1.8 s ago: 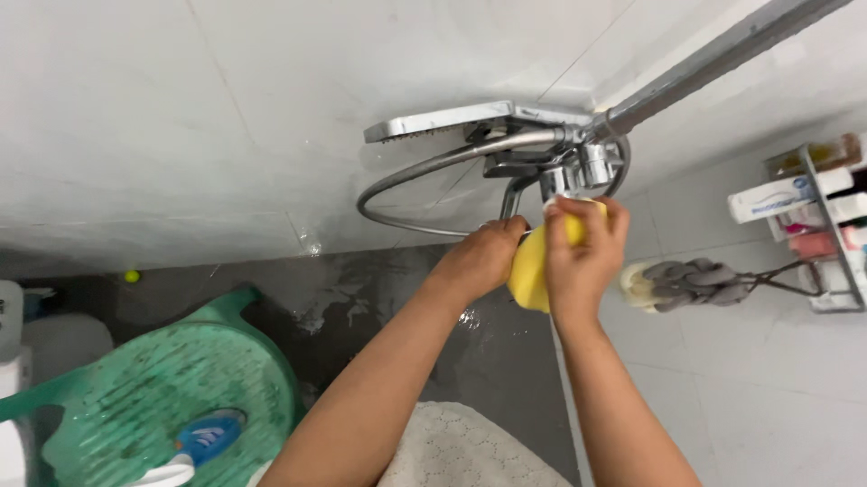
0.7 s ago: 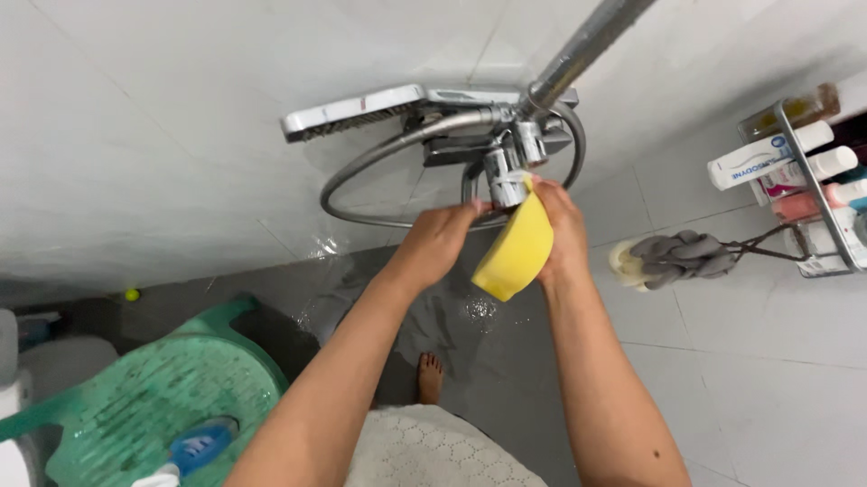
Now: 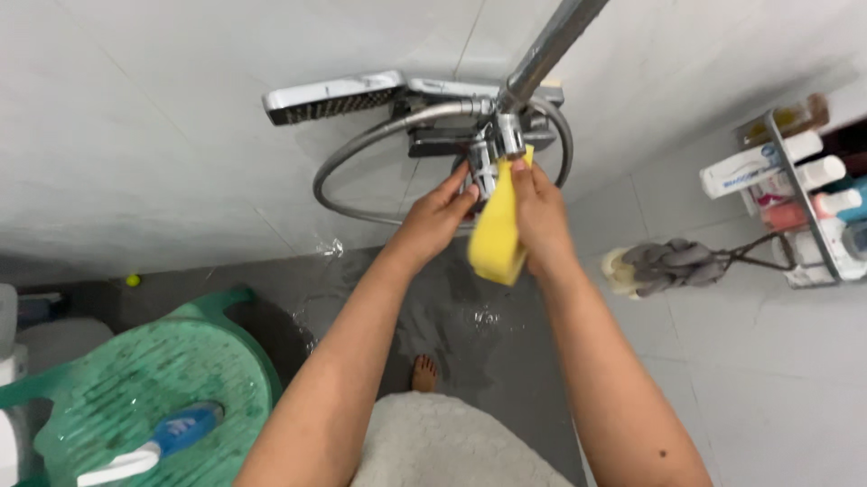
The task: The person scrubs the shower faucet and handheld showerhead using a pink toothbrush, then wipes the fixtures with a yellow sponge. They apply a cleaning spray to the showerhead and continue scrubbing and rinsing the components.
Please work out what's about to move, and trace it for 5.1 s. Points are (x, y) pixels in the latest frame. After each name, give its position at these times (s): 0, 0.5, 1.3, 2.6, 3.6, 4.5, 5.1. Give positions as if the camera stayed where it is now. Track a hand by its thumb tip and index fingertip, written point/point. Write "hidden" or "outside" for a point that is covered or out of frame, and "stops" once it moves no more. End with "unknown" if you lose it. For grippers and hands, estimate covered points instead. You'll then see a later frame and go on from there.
yellow sponge: (499, 226) (492, 193) (444, 165) (386, 195) (432, 248) (391, 214) (420, 179)
left hand: (478, 192)/(473, 163) (447, 167)/(480, 185) (392, 154)/(417, 154) (381, 154)/(425, 159) (401, 164)/(420, 162) (387, 173)/(413, 172) (400, 163)/(406, 151)
right hand: (524, 161)/(504, 164) (472, 212)/(471, 168) (439, 172)/(450, 154) (408, 162)/(423, 138) (452, 202)/(465, 188) (415, 179)/(426, 151) (434, 169)/(447, 160)

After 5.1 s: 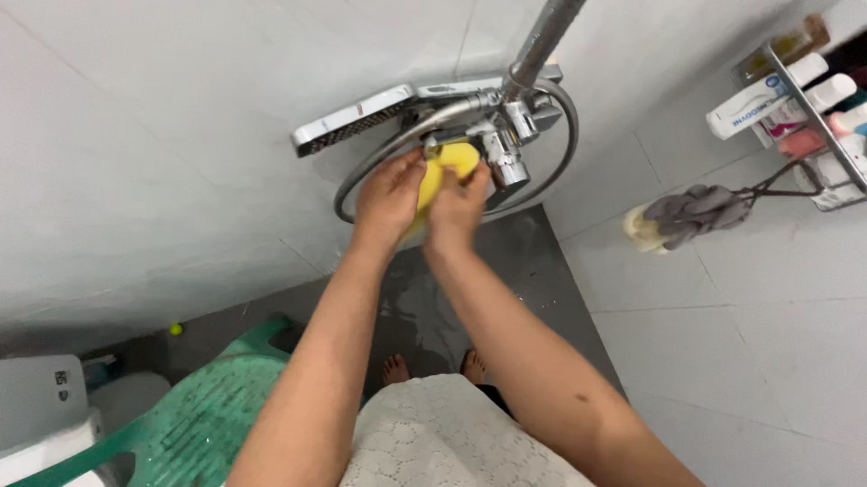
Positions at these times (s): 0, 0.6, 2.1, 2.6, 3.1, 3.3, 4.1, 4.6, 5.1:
yellow sponge: (439, 177) (447, 186) (525, 179) (523, 201) (536, 159) (540, 151) (537, 170) (548, 152) (548, 184)
left hand: (418, 166)/(420, 153) (456, 163)/(419, 147) (495, 200)/(482, 201) (522, 178)/(524, 152) (510, 205)/(525, 148) (507, 207)/(519, 149) (504, 210)/(518, 152) (507, 203)/(521, 150) (521, 195)/(527, 151)
right hand: (451, 164)/(461, 153) (457, 160)/(440, 150) (535, 137)/(540, 129) (512, 153)/(524, 145) (540, 136)/(546, 114) (532, 113)/(533, 105) (526, 120)/(527, 108) (549, 119)/(556, 106) (567, 134)/(567, 133)

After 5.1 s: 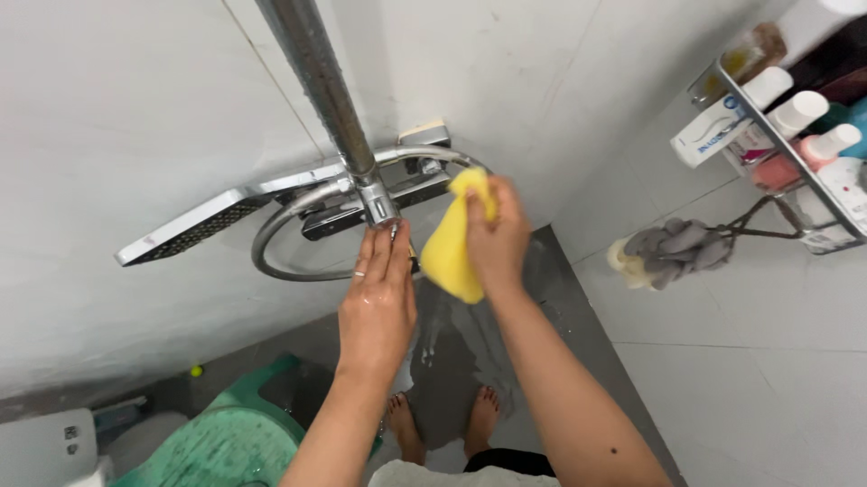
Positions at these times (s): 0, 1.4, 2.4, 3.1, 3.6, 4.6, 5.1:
yellow sponge: (454, 243) (424, 254) (426, 294) (426, 296) (418, 286) (429, 286) (429, 280)
left hand: (403, 267)/(401, 221) (392, 268)/(406, 223) (400, 263)/(362, 218) (408, 281)/(403, 263) (380, 273)/(404, 264) (382, 235)/(398, 224) (386, 214)/(405, 228)
right hand: (468, 189)/(472, 186) (429, 195)/(432, 197) (398, 235)/(383, 232) (422, 241)/(431, 226) (419, 297)/(418, 284) (423, 226)/(432, 228) (415, 219)/(424, 209)

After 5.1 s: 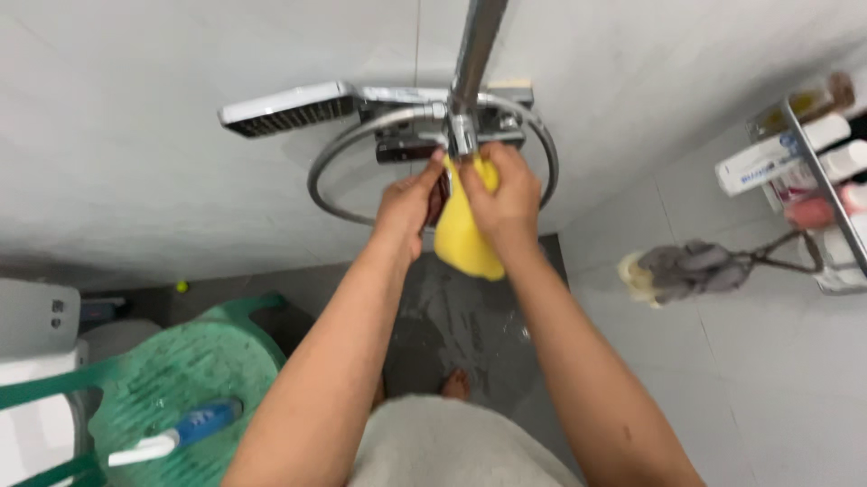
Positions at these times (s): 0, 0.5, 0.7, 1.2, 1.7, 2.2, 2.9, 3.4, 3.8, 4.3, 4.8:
yellow sponge: (465, 227) (450, 218) (397, 220) (298, 183) (403, 108) (432, 266) (436, 283) (402, 321) (376, 341) (346, 349) (342, 349)
chrome handheld showerhead with hose: (287, 111) (287, 111) (287, 111) (330, 112) (490, 37) (578, 99) (541, 143) (534, 157) (517, 154) (484, 115) (500, 111)
chrome faucet lever handle: (438, 200) (438, 200) (438, 200) (438, 200) (438, 200) (438, 200) (458, 207) (446, 214) stops
left hand: (434, 158)/(447, 178) (436, 195)/(422, 158) (402, 233)/(382, 173) (282, 188)/(297, 163) (397, 120)/(378, 45) (454, 249)/(432, 198) (466, 269)/(445, 226) (433, 322)/(425, 269) (407, 351)/(411, 289) (376, 357)/(379, 295) (372, 356)/(374, 298)
right hand: (467, 165)/(476, 158) (480, 160)/(472, 167) (462, 140)/(451, 126) (487, 118)/(464, 88) (547, 116)/(554, 122) (593, 186)/(595, 200) (543, 226)/(543, 226) (528, 232)/(533, 230) (518, 228)/(524, 228) (503, 202)/(511, 200) (516, 198)/(528, 205)

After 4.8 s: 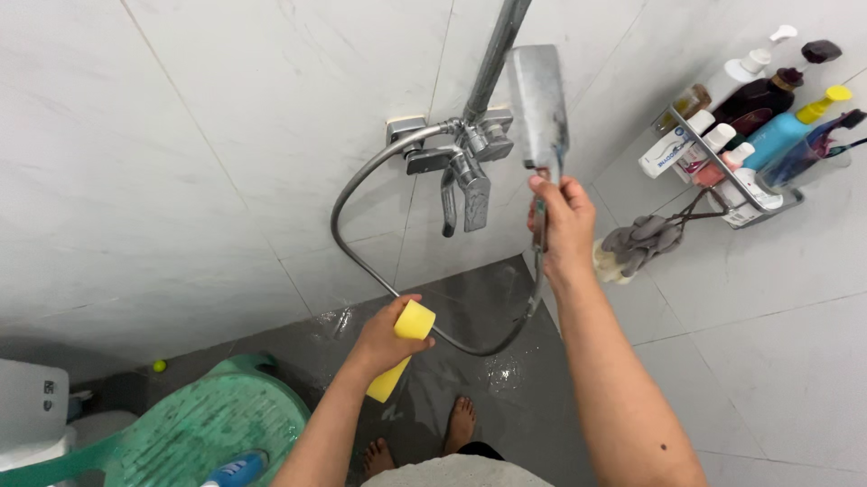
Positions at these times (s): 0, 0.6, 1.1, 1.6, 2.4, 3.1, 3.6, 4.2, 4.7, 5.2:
yellow sponge: (402, 346) (392, 359) (387, 367) (379, 370) (385, 376) (399, 341) (498, 230) (477, 205) (464, 208) (446, 236)
chrome handheld showerhead with hose: (539, 107) (527, 129) (544, 160) (590, 165) (550, 221) (616, 152) (567, 166) (530, 159) (532, 134) (530, 94)
left hand: (431, 345)/(419, 299) (421, 353)/(406, 307) (418, 359)/(405, 319) (405, 361)/(386, 323) (404, 368)/(394, 337) (411, 349)/(409, 296) (521, 205)/(505, 181) (498, 171)/(475, 161) (487, 194)/(445, 161) (463, 214)/(424, 188)
right hand: (537, 180)/(543, 186) (523, 196)/(532, 201) (539, 227)/(549, 221) (574, 224)/(584, 227) (545, 278)/(549, 273) (596, 207)/(592, 216) (572, 224)/(566, 225) (554, 223)/(545, 216) (556, 202)/(546, 192) (557, 168)/(549, 157)

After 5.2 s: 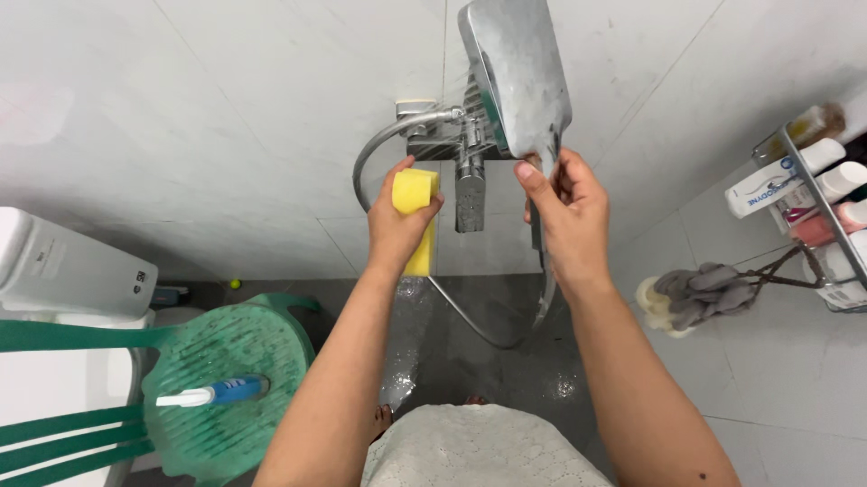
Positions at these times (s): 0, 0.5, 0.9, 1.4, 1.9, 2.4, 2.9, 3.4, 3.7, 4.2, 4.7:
yellow sponge: (417, 216) (417, 236) (472, 262) (562, 224) (539, 224) (545, 217) (485, 243) (469, 254) (470, 276) (455, 248) (460, 248)
chrome handheld showerhead with hose: (518, 74) (606, 117) (620, 146) (638, 156) (616, 142) (607, 153) (561, 154) (587, 181) (595, 199) (559, 218) (583, 189)
chrome faucet lever handle: (469, 204) (469, 204) (469, 204) (469, 204) (469, 204) (469, 204) (469, 204) (469, 204) (484, 209) (486, 210) (481, 201)
left hand: (441, 199)/(410, 161) (440, 233)/(422, 181) (489, 270)/(491, 213) (576, 218)/(503, 138) (548, 224)/(518, 144) (561, 213)/(513, 133) (505, 243)/(454, 175) (491, 240)/(466, 170) (494, 264)/(470, 221) (480, 233)/(470, 213) (474, 259)/(462, 189)
right hand: (528, 170)/(532, 157) (591, 195)/(593, 195) (606, 215)/(603, 223) (626, 216)/(620, 210) (611, 206)/(613, 211) (607, 212)/(612, 228) (574, 226)/(576, 229) (587, 242)/(573, 237) (586, 259)/(571, 254) (555, 278)/(546, 272) (565, 258)/(593, 243)

